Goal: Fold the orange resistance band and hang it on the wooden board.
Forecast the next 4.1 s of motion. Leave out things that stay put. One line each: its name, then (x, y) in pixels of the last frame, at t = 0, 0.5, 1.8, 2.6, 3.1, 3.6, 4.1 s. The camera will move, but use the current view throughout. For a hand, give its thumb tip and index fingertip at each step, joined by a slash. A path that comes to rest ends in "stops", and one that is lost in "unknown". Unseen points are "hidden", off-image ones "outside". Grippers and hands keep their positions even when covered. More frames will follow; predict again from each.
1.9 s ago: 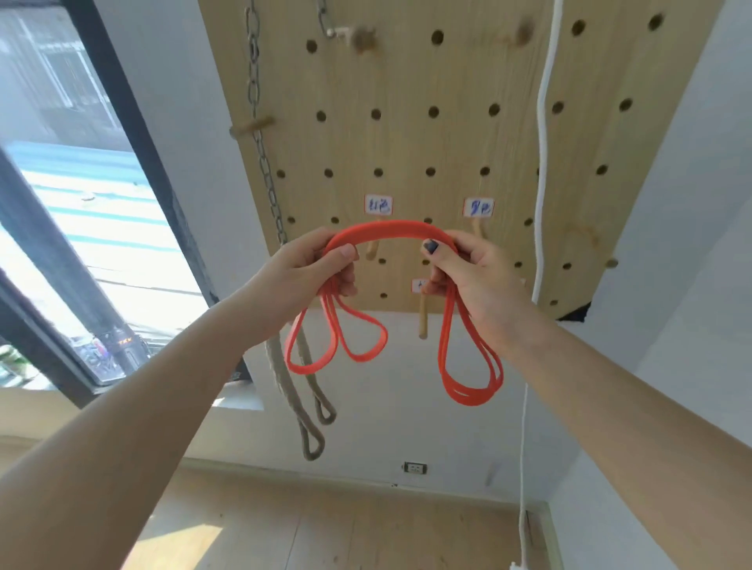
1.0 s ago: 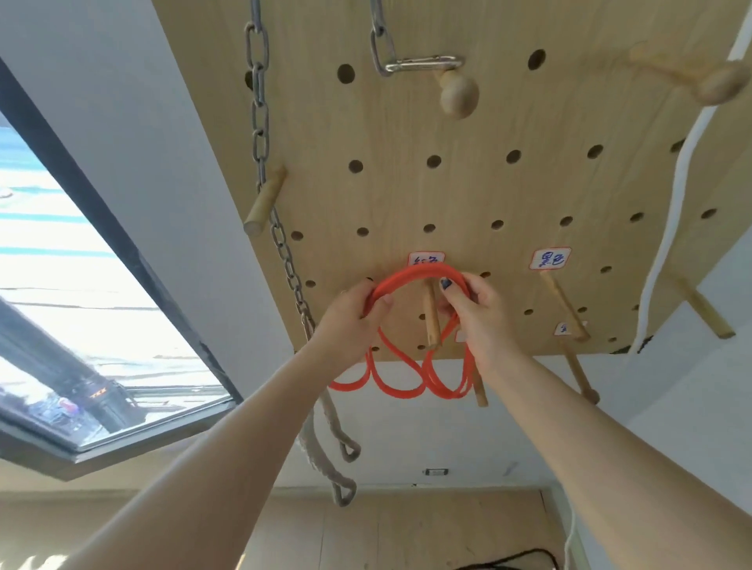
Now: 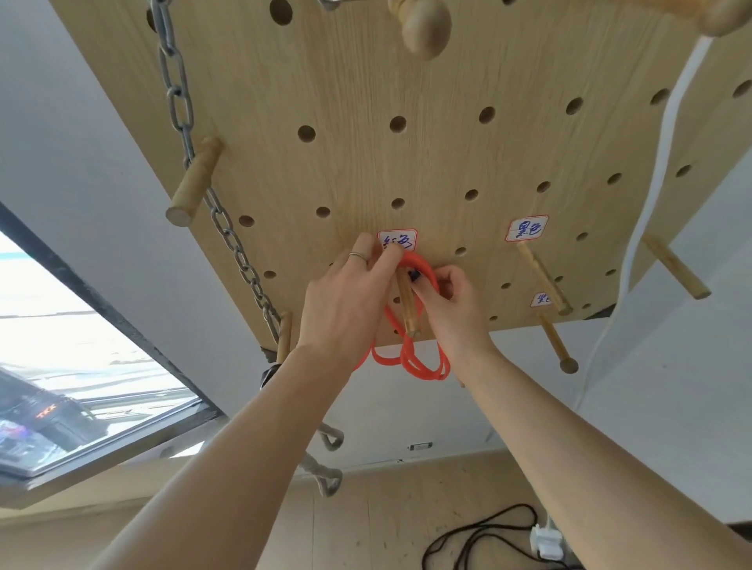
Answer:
orange resistance band: (414, 261) (412, 258) (420, 265) (418, 266) (417, 265) (399, 256) (395, 257)
left hand: (373, 280)/(387, 256) (384, 256)/(403, 245) (378, 268)/(397, 256) (381, 296)/(401, 245) (389, 294)/(402, 248) (387, 303)/(376, 287) (401, 326)/(398, 326)
right hand: (415, 271)/(422, 285) (431, 268)/(430, 266) (401, 315)/(433, 304) (421, 317)/(442, 310) (392, 332)/(432, 314) (411, 330)/(424, 335) (420, 329)/(422, 333)

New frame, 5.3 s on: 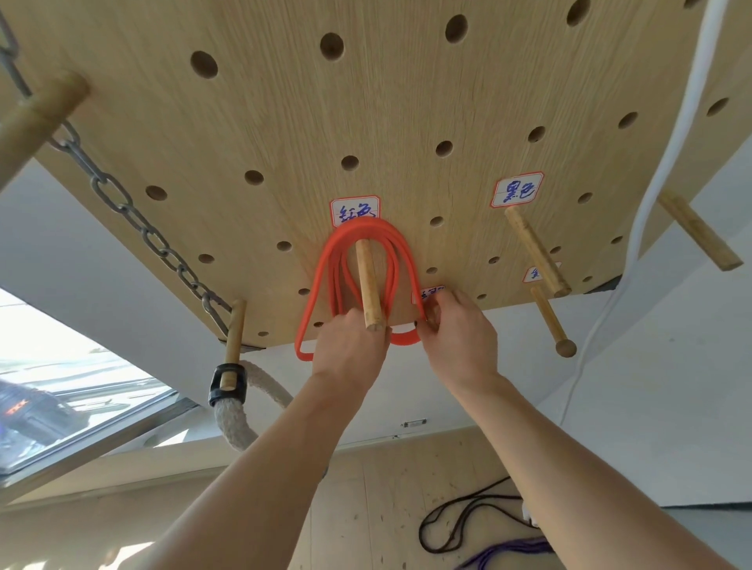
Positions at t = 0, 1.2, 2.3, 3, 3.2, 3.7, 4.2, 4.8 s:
left hand: (375, 318)/(369, 324) (378, 302)/(372, 313) (369, 314)/(368, 321) (371, 311)/(363, 319) (366, 314)/(364, 321) (375, 328)/(366, 335) (378, 328)/(369, 332) (379, 334)/(371, 345)
right hand: (422, 315)/(430, 309) (417, 311)/(425, 312) (403, 342)/(406, 332) (414, 342)/(414, 344) (411, 339)/(412, 339) (403, 356)/(402, 346) (407, 346)/(408, 338) (421, 338)/(416, 334)

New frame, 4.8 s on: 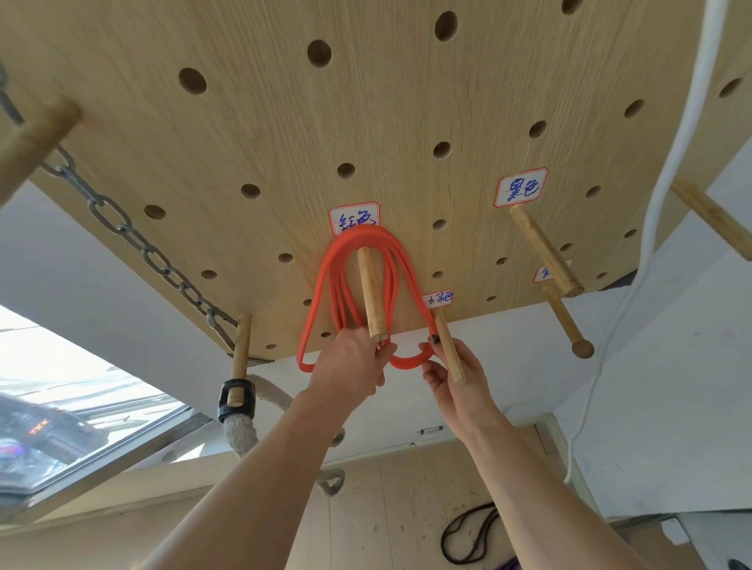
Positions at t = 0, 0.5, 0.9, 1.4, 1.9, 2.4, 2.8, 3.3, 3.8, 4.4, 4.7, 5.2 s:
orange resistance band: (364, 237) (372, 241) (383, 238) (390, 235) (391, 236) (386, 240) (387, 239) (388, 238) (389, 236) (385, 235) (319, 273) (319, 273)
left hand: (388, 340)/(379, 353) (383, 333)/(374, 337) (328, 295)/(317, 304) (328, 273)/(314, 279) (349, 269)/(317, 269) (343, 279)/(326, 272) (339, 286)/(329, 266) (338, 286)/(326, 263) (355, 287)/(323, 269) (344, 265)/(319, 263) (344, 290)/(311, 301) (452, 497)/(437, 484)
right hand: (431, 343)/(426, 339) (434, 356)/(436, 340) (470, 353)/(473, 346) (390, 271)/(398, 271) (387, 264)/(418, 262) (402, 278)/(418, 270) (412, 284)/(423, 273) (408, 288)/(421, 274) (385, 309)/(422, 290) (383, 290)/(419, 279) (457, 304)/(477, 298) (566, 460)/(566, 456)

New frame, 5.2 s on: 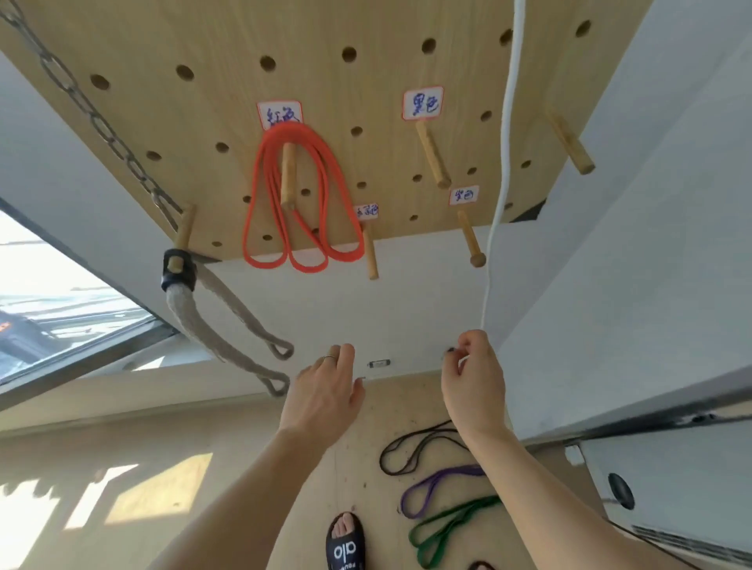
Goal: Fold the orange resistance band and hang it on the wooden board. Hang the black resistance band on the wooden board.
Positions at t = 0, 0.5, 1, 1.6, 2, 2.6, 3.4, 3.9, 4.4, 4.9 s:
black resistance band: (421, 444) (421, 444) (427, 442) (416, 434) (411, 411) (455, 323) (450, 177) (434, 168) (435, 167) (432, 132)
left hand: (361, 370)/(351, 362) (425, 462)/(421, 445) (417, 451)/(414, 430) (415, 444)/(411, 418) (406, 416)/(403, 408) (450, 337)/(441, 328) (430, 196)/(438, 183) (415, 180)/(419, 173) (421, 181)/(425, 170) (422, 149)/(422, 133)
right hand: (454, 349)/(455, 346) (461, 458)/(458, 436) (443, 452)/(431, 426) (422, 435)/(418, 424) (418, 414)/(416, 403) (469, 333)/(467, 310) (466, 196)/(459, 175) (448, 182)/(450, 164) (448, 174)/(448, 153) (442, 140)/(445, 116)

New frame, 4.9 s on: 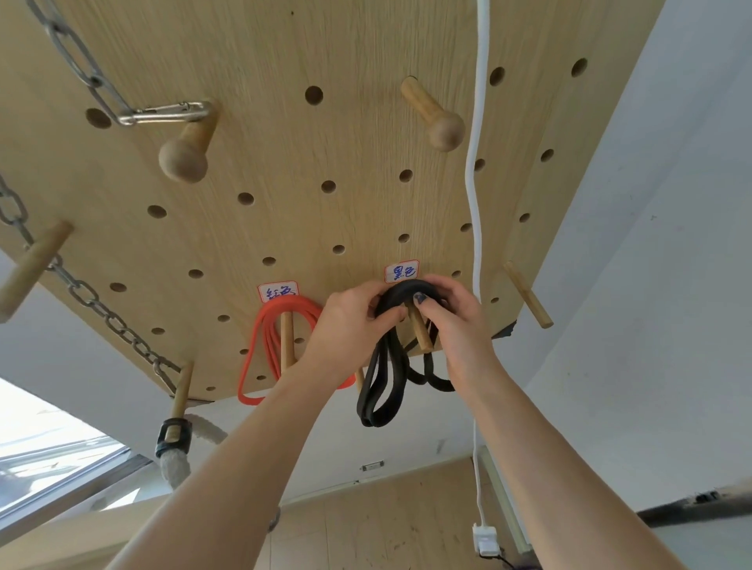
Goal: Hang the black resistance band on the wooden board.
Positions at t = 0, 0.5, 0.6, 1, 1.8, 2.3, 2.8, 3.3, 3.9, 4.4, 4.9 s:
left hand: (402, 308)/(401, 291) (413, 318)/(406, 320) (419, 319)/(412, 317) (410, 317)/(412, 308) (400, 312)/(385, 284) (385, 306)/(393, 282) (384, 302)/(396, 279) (372, 334)/(359, 327) (359, 356)/(354, 349) (360, 360)/(358, 346) (363, 365)/(359, 348)
right hand: (419, 300)/(420, 279) (428, 309)/(424, 290) (433, 307)/(428, 287) (424, 306)/(426, 286) (417, 294)/(417, 276) (415, 288)/(421, 271) (427, 293)/(421, 278) (411, 324)/(423, 305) (415, 333)/(428, 323) (414, 339)/(440, 324) (416, 341)/(438, 323)

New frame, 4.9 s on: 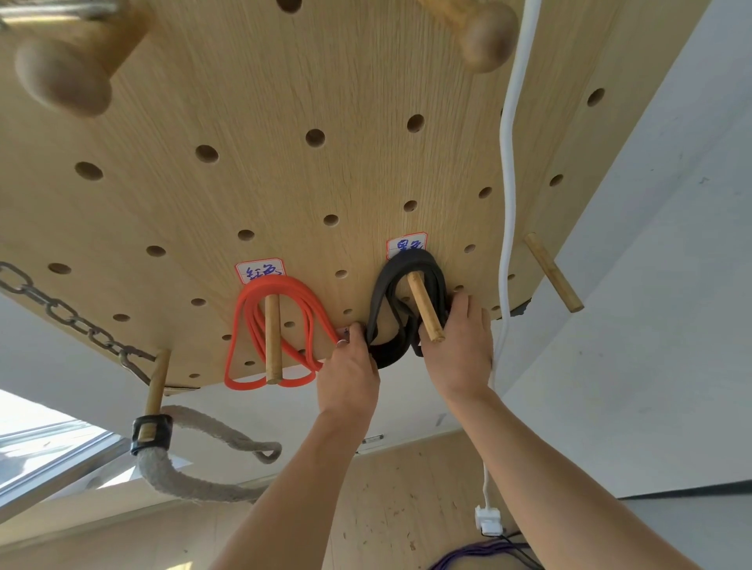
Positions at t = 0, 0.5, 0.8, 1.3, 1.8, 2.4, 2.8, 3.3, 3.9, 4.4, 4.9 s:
left hand: (361, 350)/(357, 331) (364, 351)/(354, 333) (362, 356)/(354, 333) (364, 353)/(356, 332) (362, 352)/(349, 326) (373, 291)/(386, 242) (378, 293)/(396, 256) (384, 284)/(392, 256) (377, 275)/(397, 252) (366, 310)/(359, 288) (373, 324)/(351, 320)
right hand: (421, 323)/(445, 304) (426, 331)/(459, 303) (427, 343)/(458, 308) (465, 323)/(459, 311) (458, 314)/(451, 306) (443, 319)/(441, 318) (435, 327)/(436, 321) (428, 324)/(440, 309) (442, 285)/(442, 265) (437, 305)/(447, 273) (397, 330)/(406, 317)

